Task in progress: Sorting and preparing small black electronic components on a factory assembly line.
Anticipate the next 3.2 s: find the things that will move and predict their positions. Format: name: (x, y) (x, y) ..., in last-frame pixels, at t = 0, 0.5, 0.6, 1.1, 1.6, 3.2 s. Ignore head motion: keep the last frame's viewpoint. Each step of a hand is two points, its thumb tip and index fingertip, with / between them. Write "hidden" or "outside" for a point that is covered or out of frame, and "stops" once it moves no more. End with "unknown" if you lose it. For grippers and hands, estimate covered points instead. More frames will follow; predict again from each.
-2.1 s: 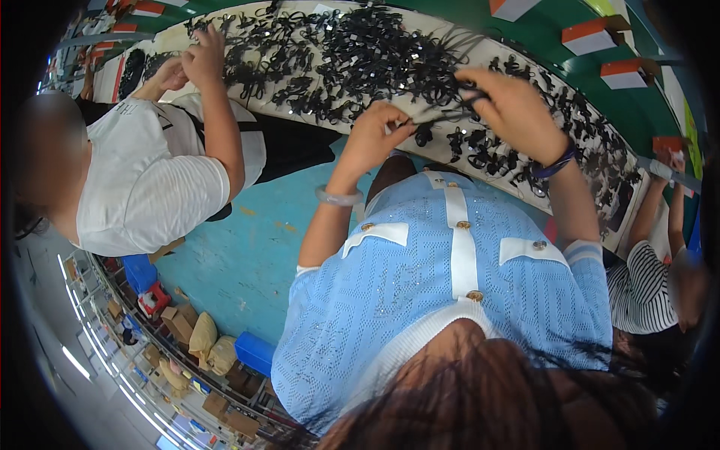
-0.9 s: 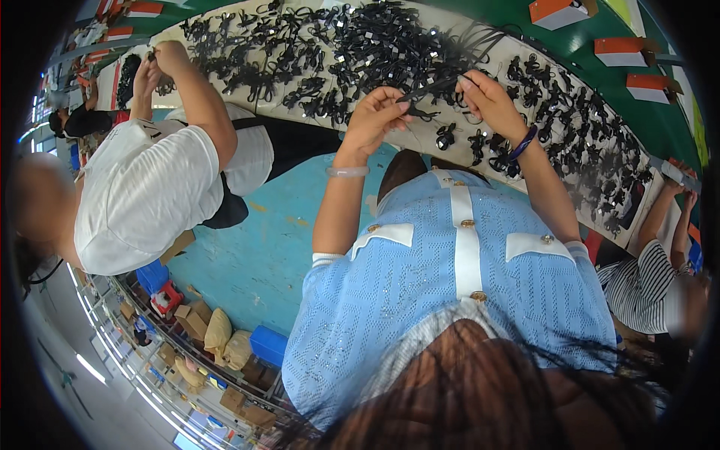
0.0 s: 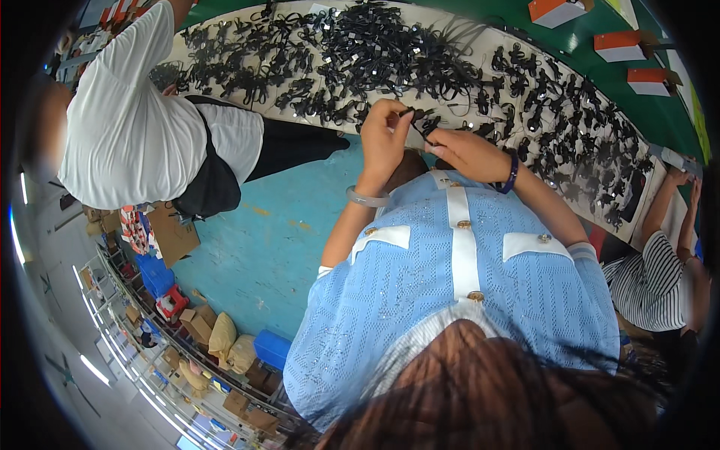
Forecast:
black lanyard strap: (417, 127) (447, 114) (459, 113) (495, 130) (495, 134) hidden
bunch of black lanyard straps: (459, 37) (459, 37) (459, 37) (471, 32) (456, 23) outside
left hand: (412, 119)/(407, 115) (444, 128)/(445, 122) (455, 133)/(458, 124) (470, 43)/(455, 17) (451, 10)/(450, 7) (280, 49)/(290, 33)
right hand: (439, 144)/(438, 144) (458, 109)/(441, 111) (468, 104)/(453, 105) (497, 124)/(489, 121) (496, 131)/(489, 128) outside

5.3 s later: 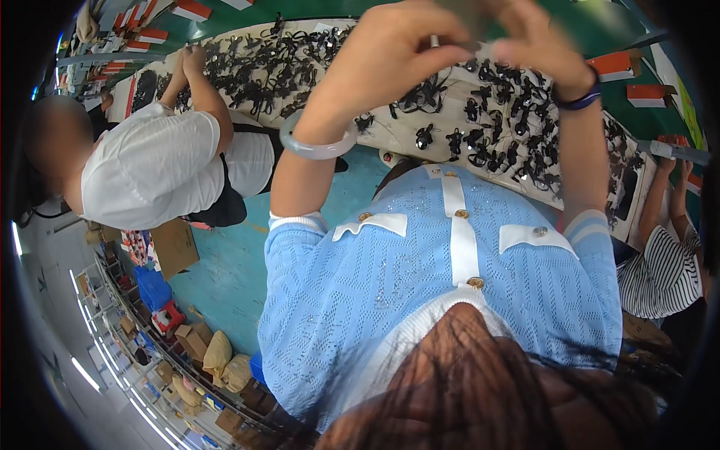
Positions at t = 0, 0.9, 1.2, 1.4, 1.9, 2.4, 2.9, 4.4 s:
black lanyard strap: (436, 54) (403, 73) (376, 84) (383, 111) (383, 116) (385, 88) (411, 97) (480, 59)
left hand: (472, 48)/(470, 35) (389, 69)/(392, 55) (344, 72)/(341, 70) (352, 100)/(350, 97) (354, 109)/(350, 103) (361, 105)/(359, 97) (399, 102)/(399, 94) (430, 93)/(434, 87)
right hand: (525, 49)/outside (400, 95)/(384, 44) (404, 108)/(406, 121) (406, 129)/(410, 140) (408, 132)/(411, 138) (411, 90)/(412, 102) (413, 90)/(419, 97) (481, 57)/(485, 56)

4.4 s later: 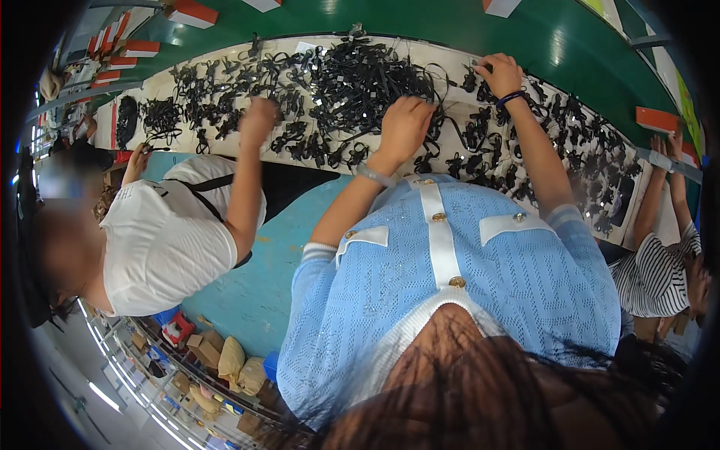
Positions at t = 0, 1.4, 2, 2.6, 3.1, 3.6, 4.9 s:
black lanyard strap: hidden (406, 128) (411, 159) (406, 134) (414, 157) (429, 128) hidden
left hand: (426, 119)/(431, 112) (436, 137)/(431, 91) (385, 153)/(386, 145) (386, 148)/(385, 140) (404, 159)/(402, 156) (418, 128)/(415, 121) (346, 109)/(344, 97)
right hand: (478, 68)/(481, 65) (406, 147)/(351, 104) (444, 174)/(450, 167) (431, 125)/(431, 131) (421, 144)/(420, 143) (428, 130)/(419, 124) (405, 130)/(387, 117)

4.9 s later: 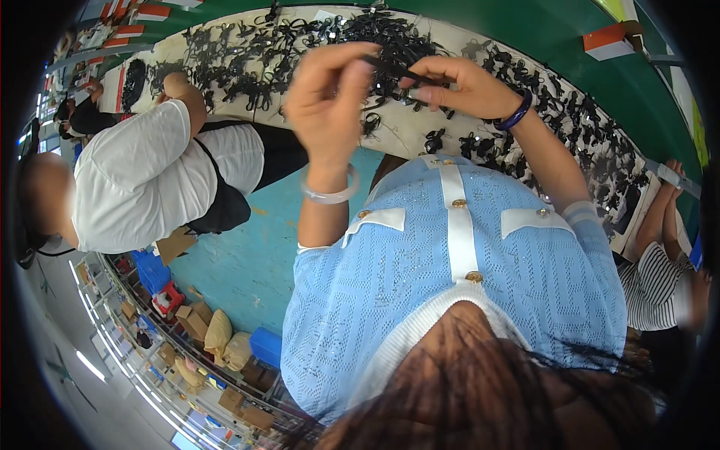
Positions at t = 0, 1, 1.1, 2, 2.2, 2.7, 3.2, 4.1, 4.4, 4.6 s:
black lanyard strap: (403, 72) (430, 117) (428, 100) (408, 125) (411, 121) (405, 124) (403, 106) (401, 119) (403, 118) (433, 111)
left hand: (363, 65)/(362, 51) (454, 136)/(452, 133) (431, 130)/(431, 127) (387, 112)/(387, 104) (393, 110)/(391, 92) (386, 106)/(384, 99) (384, 95)/(380, 90) (394, 107)/(393, 98) (396, 99)/(393, 93) (423, 121)/(421, 114)
right hand: (421, 97)/(403, 84) (400, 91)/(398, 80) (423, 83)/(428, 72) (433, 141)/(442, 136) (432, 145)/(443, 140) (431, 142)/(441, 139) (434, 111)/(438, 121) (419, 132)/(426, 132) (419, 140)/(425, 138) (430, 101)/(426, 101)

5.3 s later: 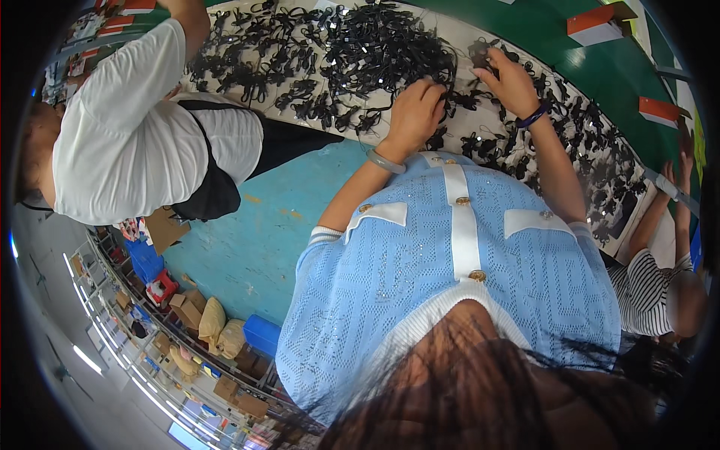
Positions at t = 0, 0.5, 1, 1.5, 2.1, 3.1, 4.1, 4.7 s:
black lanyard strap: hidden hidden (446, 106) (447, 107) (437, 74) (407, 88) (407, 111) (425, 132)
left hand: (445, 106)/(447, 92) (434, 121)/(434, 119) (433, 117)/(433, 114) (433, 114)/(436, 110) (434, 74)/(425, 65) (384, 95)/(382, 93) (392, 117)/(388, 108) (411, 141)/(412, 133)
right hand: (477, 68)/(480, 55) (475, 81)/(473, 68) (463, 99)/(455, 90) (465, 106)/(458, 98) (425, 89)/(422, 54) (474, 94)/(473, 68) (429, 112)/(443, 111) (426, 130)/(429, 127)

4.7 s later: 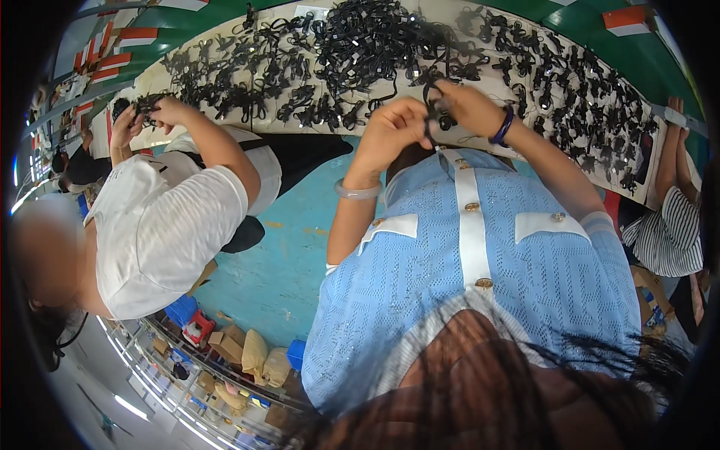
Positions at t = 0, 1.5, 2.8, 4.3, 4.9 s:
black lanyard strap: (433, 110) (488, 85) hidden hidden hidden
black lanyard strap: hidden hidden (363, 132) (431, 97) (424, 99)
left hand: (422, 122)/(420, 114) (437, 62)/(429, 57) (367, 104)/(328, 66) (410, 87)/(409, 75) (416, 97)/(411, 94)
right hand: (434, 109)/(436, 106) (486, 86)/(500, 91) (356, 5)/(318, 10) (449, 115)/(459, 117) (442, 113)/(447, 110)

